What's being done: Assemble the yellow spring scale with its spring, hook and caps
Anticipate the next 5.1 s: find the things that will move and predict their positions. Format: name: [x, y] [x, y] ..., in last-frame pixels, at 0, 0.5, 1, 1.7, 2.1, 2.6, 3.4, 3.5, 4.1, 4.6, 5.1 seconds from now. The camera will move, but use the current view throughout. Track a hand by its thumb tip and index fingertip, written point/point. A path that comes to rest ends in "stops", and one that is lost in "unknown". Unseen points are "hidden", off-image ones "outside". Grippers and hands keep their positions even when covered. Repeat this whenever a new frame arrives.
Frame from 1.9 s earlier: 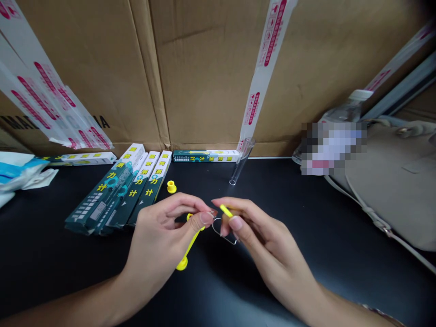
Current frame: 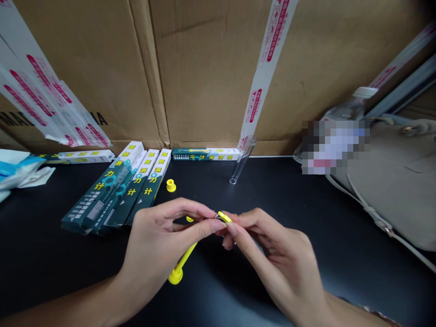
yellow rod with spring and hook: [190, 250] [189, 253] [190, 254] [192, 257] [192, 257] [190, 258] [191, 255] [191, 255] [190, 259] [190, 259] [194, 260]
left hand: [222, 220]/[221, 218] [224, 224]/[222, 225] [223, 221]/[220, 221] [222, 221]/[218, 219] [222, 223]/[219, 224] [223, 227]/[221, 227] [223, 223]/[219, 222] [223, 222]/[219, 220] [223, 223]/[217, 223] stops

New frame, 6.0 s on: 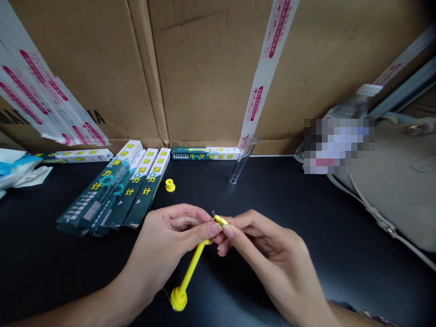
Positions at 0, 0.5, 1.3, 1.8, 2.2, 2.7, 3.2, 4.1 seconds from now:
yellow rod with spring and hook: [193, 263] [192, 262] [186, 258] [186, 259] [190, 255] [189, 250] [181, 244] hidden
left hand: [224, 224]/[219, 229] [223, 223]/[217, 227] [217, 224]/[212, 227] [221, 226]/[214, 229] [224, 229]/[206, 219] [231, 233]/[213, 212] [223, 207]/[213, 211] [211, 224]/[208, 256]
right hand: [224, 228]/[220, 241] [225, 229]/[220, 240] [223, 232]/[218, 242] [220, 233]/[218, 248] [223, 221]/[220, 239] [224, 220]/[221, 234] [228, 218]/[222, 228] [228, 227]/[221, 239]

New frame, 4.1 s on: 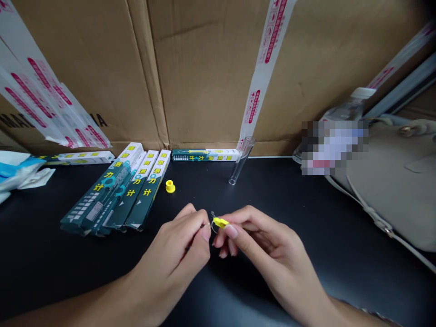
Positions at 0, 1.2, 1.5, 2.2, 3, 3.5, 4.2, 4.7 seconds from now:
yellow rod with spring and hook: hidden [181, 227] [181, 232] [180, 239] [180, 240] [180, 246] [177, 254] [176, 258]
small flat yellow plastic connector: [221, 223] [224, 224] [224, 222] [224, 225] [225, 231] [226, 234] [225, 240] [226, 245]
left hand: [210, 223]/[207, 255] [211, 217]/[209, 210] [212, 222]/[206, 223] [209, 229]/[202, 238] [207, 233]/[200, 241] [210, 240]/[203, 249] [203, 244]/[197, 258] [201, 239]/[191, 265]
right hand: [225, 225]/[219, 237] [227, 224]/[220, 237] [229, 222]/[219, 234] [228, 230]/[221, 234] [228, 235]/[216, 236] [226, 232]/[216, 240] [224, 238]/[215, 248] [228, 243]/[214, 246]

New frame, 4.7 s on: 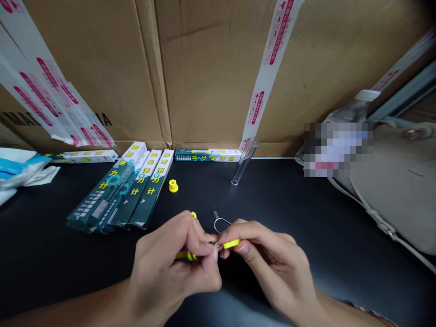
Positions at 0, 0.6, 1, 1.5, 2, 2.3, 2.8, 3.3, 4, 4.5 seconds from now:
yellow rod with spring and hook: [182, 255] [186, 261] [194, 254] [205, 229] [192, 230] [193, 224] [203, 232] [181, 234] [196, 233] [197, 234]
small flat yellow plastic connector: [231, 243] [226, 242] [232, 234] [254, 219] [249, 220] [246, 222] [242, 222] [237, 225] [245, 225] [241, 226]
left hand: [206, 238]/[198, 262] [204, 241]/[195, 272] [208, 243]/[206, 267] [211, 208]/[211, 210] [224, 228]/[216, 224] [220, 217]/[217, 222] [211, 227]/[219, 241] [206, 233]/[215, 244] [221, 230]/[216, 229] [224, 241]/[213, 231]
right hand: [232, 242]/[220, 244] [230, 241]/[221, 231] [238, 233]/[229, 235] [237, 224]/[226, 208] [228, 219]/[223, 223] [223, 220]/[217, 225] [219, 219]/[216, 228] [216, 225]/[214, 239] [223, 226]/[218, 229] [219, 225]/[215, 232]

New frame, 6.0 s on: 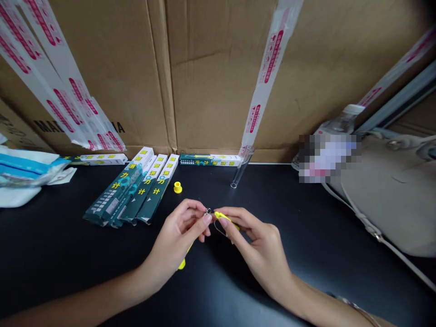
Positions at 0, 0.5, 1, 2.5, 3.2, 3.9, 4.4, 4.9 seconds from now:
yellow rod with spring and hook: [189, 247] [189, 246] [190, 248] [185, 258] [188, 255] [188, 255] [189, 248] [189, 247]
left hand: [216, 214]/[206, 215] [218, 216]/[207, 215] [218, 220]/[209, 220] [218, 225]/[210, 229] [220, 225]/[210, 218] [219, 223]/[209, 219] [218, 220]/[209, 219] [215, 216]/[210, 219]

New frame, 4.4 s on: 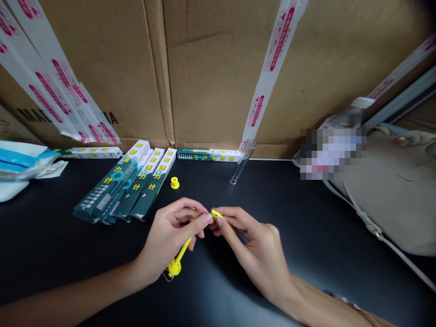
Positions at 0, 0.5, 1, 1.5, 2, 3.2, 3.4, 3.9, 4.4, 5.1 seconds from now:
yellow rod with spring and hook: [185, 248] [185, 247] [187, 245] [187, 246] [186, 245] [186, 245] [186, 244] [186, 246] [189, 242] [187, 238]
left hand: [216, 218]/[207, 216] [213, 214]/[208, 217] [212, 216]/[208, 219] [212, 217]/[208, 221] [210, 212]/[208, 216] [210, 213]/[206, 218] [211, 213]/[205, 218] [211, 215]/[197, 223] [212, 216]/[187, 221] [208, 206]/[193, 212]
right hand: [218, 222]/[212, 216] [218, 223]/[212, 216] [217, 222]/[212, 216] [215, 226]/[208, 220] [216, 221]/[210, 218] [214, 223]/[208, 221] [212, 222]/[207, 222] [213, 222]/[206, 221] [218, 220]/[203, 222] [215, 217]/[205, 210]

